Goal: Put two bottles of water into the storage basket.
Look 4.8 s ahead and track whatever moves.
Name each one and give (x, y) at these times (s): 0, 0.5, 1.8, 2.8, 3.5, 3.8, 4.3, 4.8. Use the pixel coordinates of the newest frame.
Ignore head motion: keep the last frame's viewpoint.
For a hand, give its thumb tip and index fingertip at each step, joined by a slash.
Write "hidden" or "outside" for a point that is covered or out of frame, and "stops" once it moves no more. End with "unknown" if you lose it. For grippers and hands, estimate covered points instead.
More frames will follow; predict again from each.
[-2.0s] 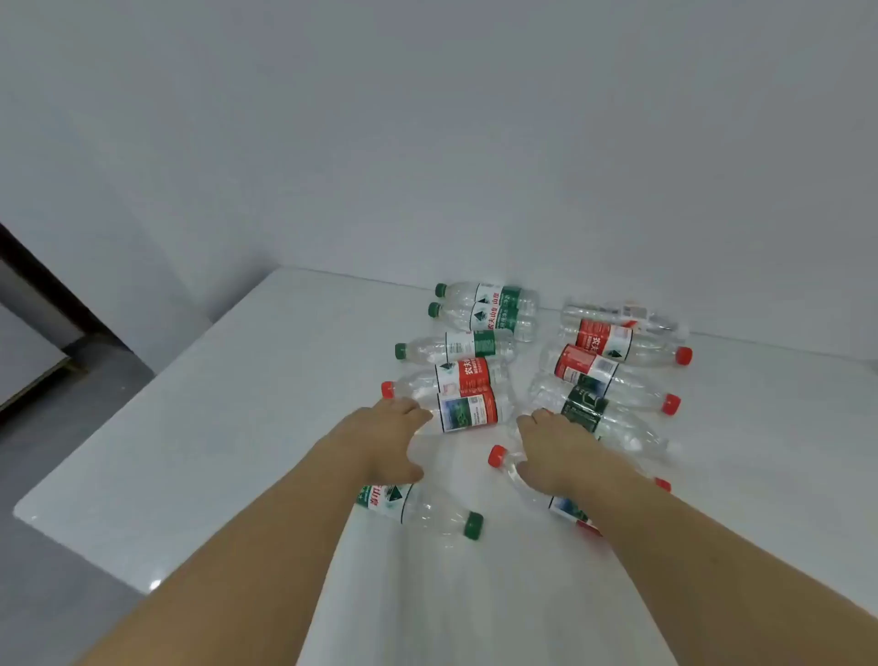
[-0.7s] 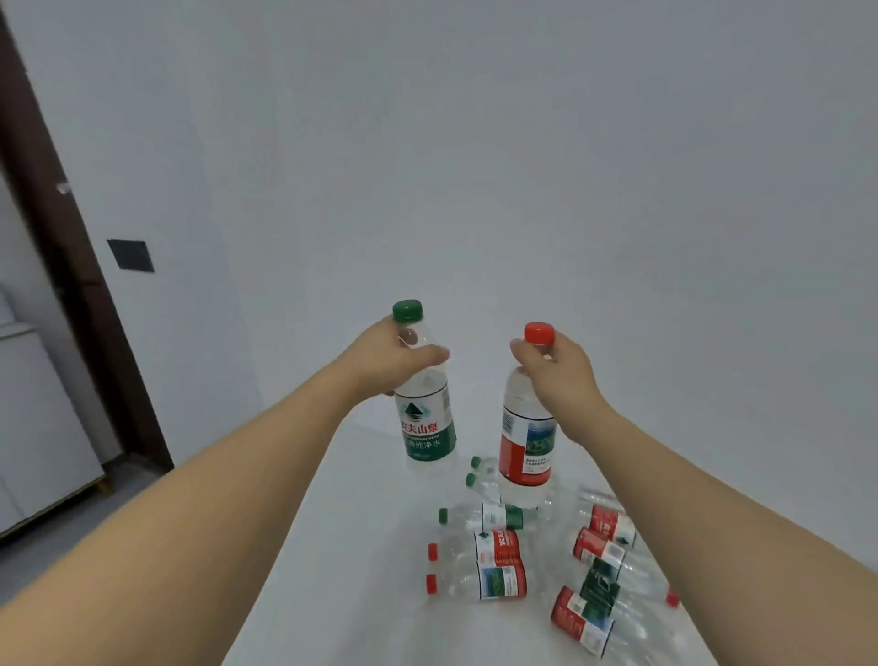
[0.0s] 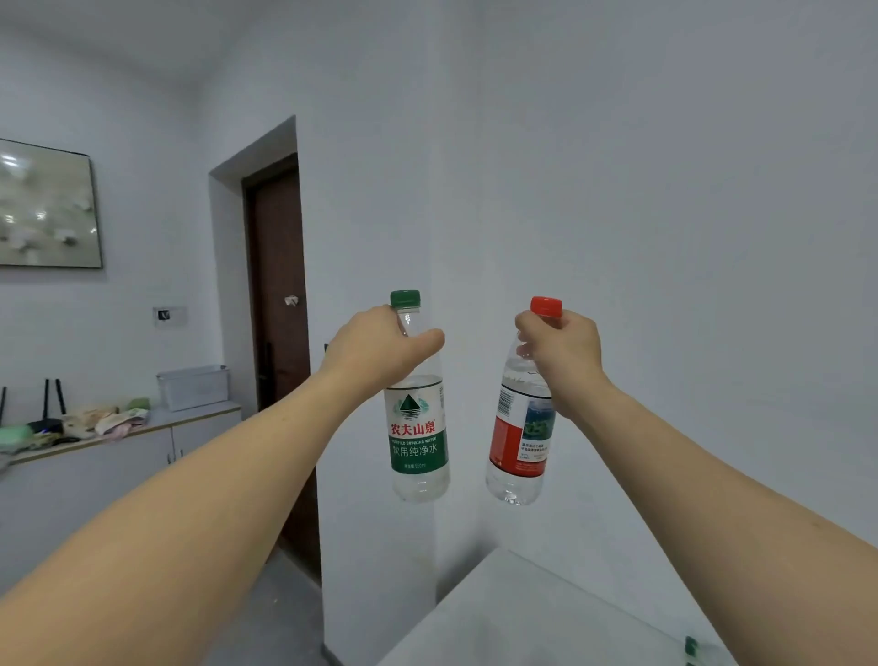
green-capped water bottle: (414, 404) (254, 386) (153, 337) (158, 334) (188, 364) (193, 374) stops
red-capped water bottle: (525, 409) (319, 384) (186, 341) (188, 332) (206, 362) (209, 372) stops
left hand: (432, 333)/(403, 356) (274, 336)/(261, 354) (164, 317)/(155, 319) (163, 322)/(159, 321) (195, 358)/(190, 358) (200, 374)/(194, 371) (202, 382)/(194, 378) (198, 367)/(190, 364)
right hand: (521, 319)/(521, 330) (330, 323)/(333, 331) (189, 315)/(194, 318) (188, 315)/(192, 315) (201, 352)/(205, 351) (204, 360)/(207, 359) (204, 361)/(207, 358) (208, 355)/(217, 350)

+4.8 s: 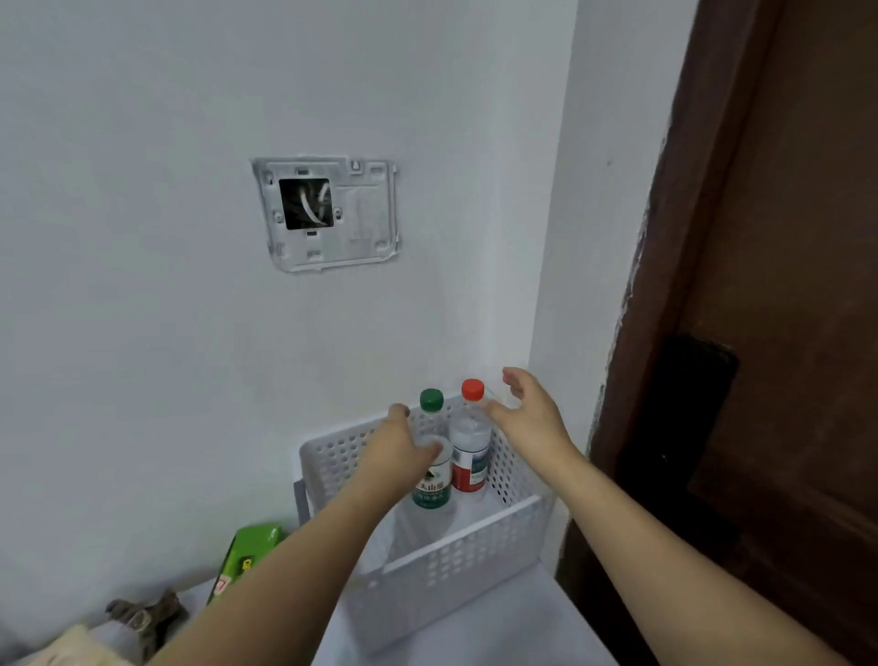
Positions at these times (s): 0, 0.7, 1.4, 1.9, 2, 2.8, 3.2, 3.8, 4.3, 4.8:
left hand: (438, 441)/(406, 409) (821, 582)/(805, 467) unknown
right hand: (481, 399)/(502, 365) outside unknown

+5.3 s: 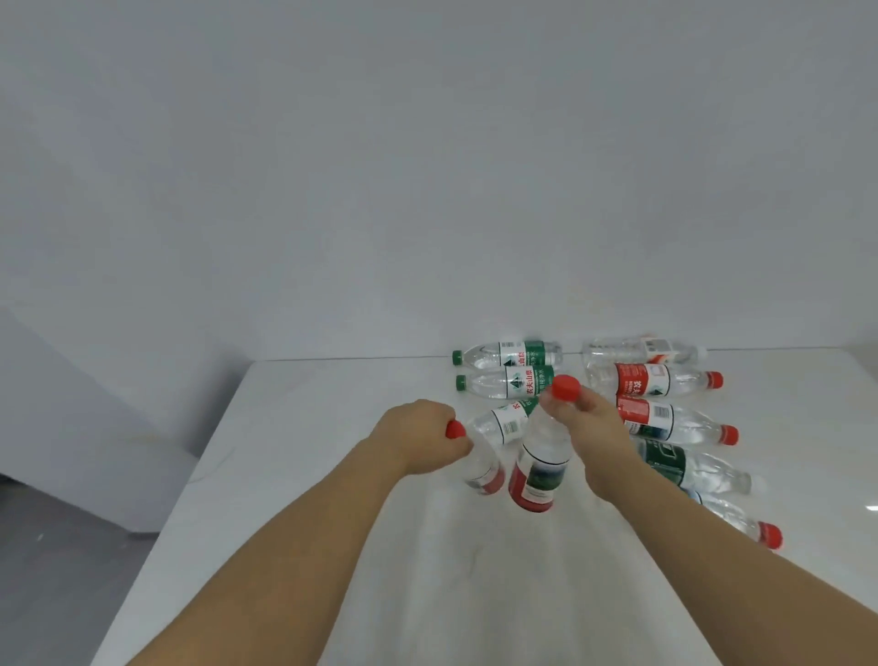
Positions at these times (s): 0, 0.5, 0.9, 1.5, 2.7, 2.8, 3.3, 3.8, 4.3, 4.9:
red-capped water bottle: (476, 460) (168, 410) outside outside hidden hidden outside outside outside outside
red-capped water bottle: (545, 450) (392, 346) outside outside outside outside outside outside outside outside
left hand: (466, 437)/(439, 443) (172, 286)/(82, 315) outside outside unknown
right hand: (536, 394)/(543, 386) (336, 206)/(359, 194) outside outside outside outside outside outside outside outside

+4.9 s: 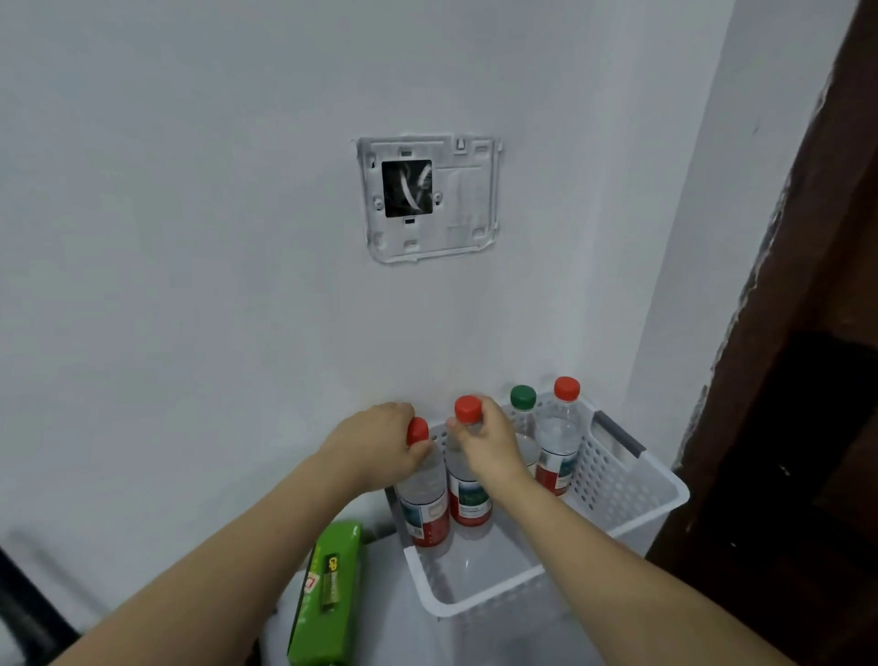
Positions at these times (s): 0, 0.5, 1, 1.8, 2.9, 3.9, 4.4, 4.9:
red-capped water bottle: (423, 490) (426, 497) (430, 527) stops
red-capped water bottle: (468, 470) (472, 481) (478, 504) stops
left hand: (432, 435)/(406, 430) (425, 440)/(401, 430) (518, 405)/(509, 351) unknown
right hand: (448, 419)/(455, 404) (461, 436)/(456, 393) (594, 451)/(612, 385) unknown

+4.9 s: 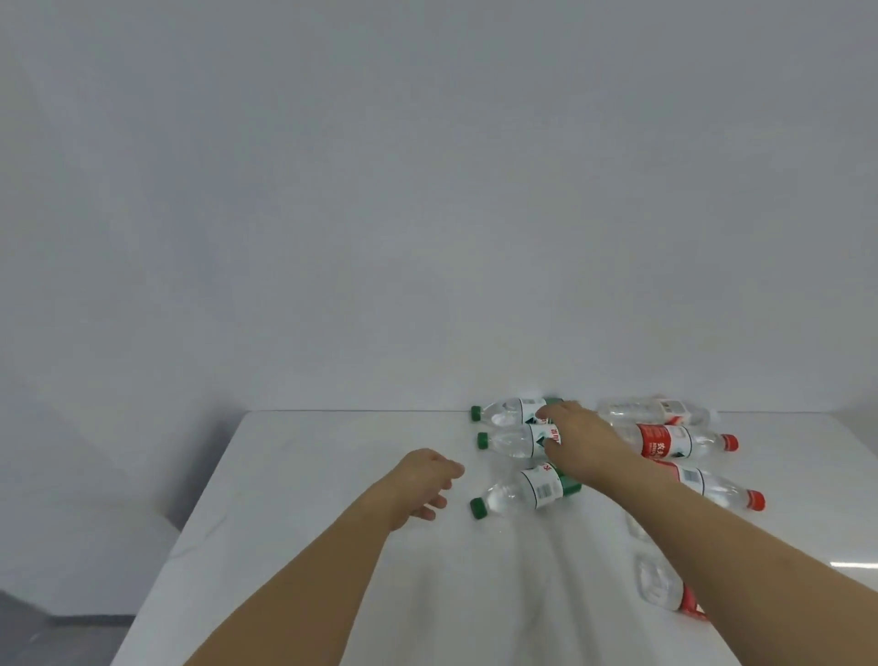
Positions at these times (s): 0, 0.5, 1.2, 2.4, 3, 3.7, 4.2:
green-capped water bottle: (530, 490) (525, 490) (513, 480) outside hidden hidden hidden
green-capped water bottle: (532, 441) (540, 438) (543, 437) (143, 413) hidden hidden hidden
left hand: (460, 466)/(451, 473) (494, 497)/(489, 509) (471, 472)/(463, 485) (4, 238)/outside outside unknown
right hand: (547, 437)/(536, 410) (502, 446)/(493, 429) (497, 437)/(496, 426) (146, 220)/(176, 217) outside unknown

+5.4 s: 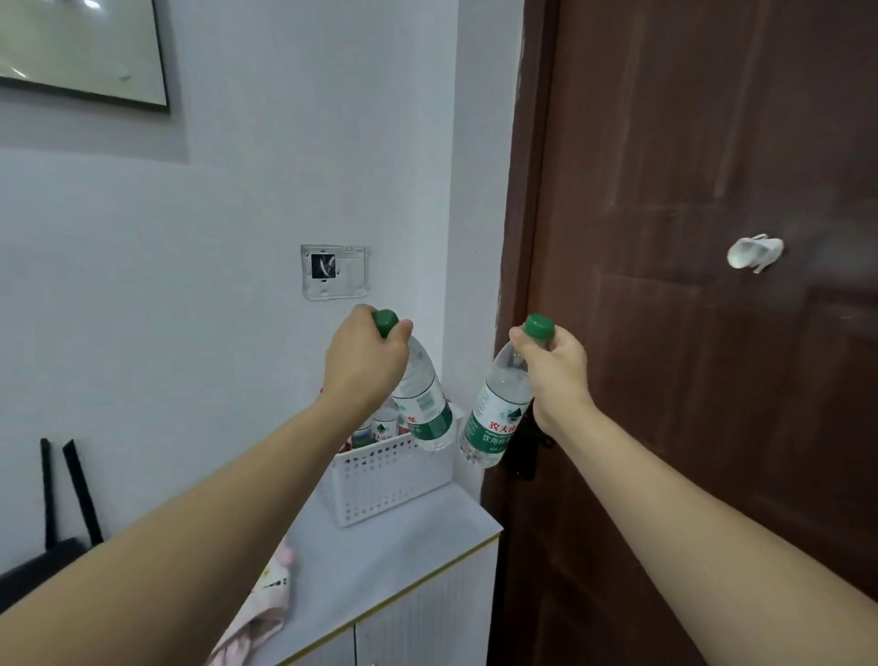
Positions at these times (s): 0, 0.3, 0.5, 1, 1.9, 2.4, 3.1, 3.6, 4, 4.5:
green-capped water bottle: (417, 387) (393, 348) (384, 357) (381, 399) (394, 402) (398, 415) (398, 415) hidden hidden hidden
green-capped water bottle: (503, 395) (450, 347) (424, 359) (416, 402) (419, 402) (424, 410) (424, 410) (424, 410) hidden hidden
left hand: (404, 316)/(386, 327) (384, 309)/(370, 314) (382, 333)/(368, 337) (392, 395)/(386, 392) (405, 397)/(398, 395) (444, 360)/(437, 338) (587, 396)/(592, 357) outside outside unknown
right hand: (511, 331)/(517, 329) (450, 311)/(457, 308) (424, 328)/(429, 326) (412, 389)/(423, 391) (415, 393)/(423, 390) (483, 377)/(498, 359) (649, 428)/(687, 386) outside unknown

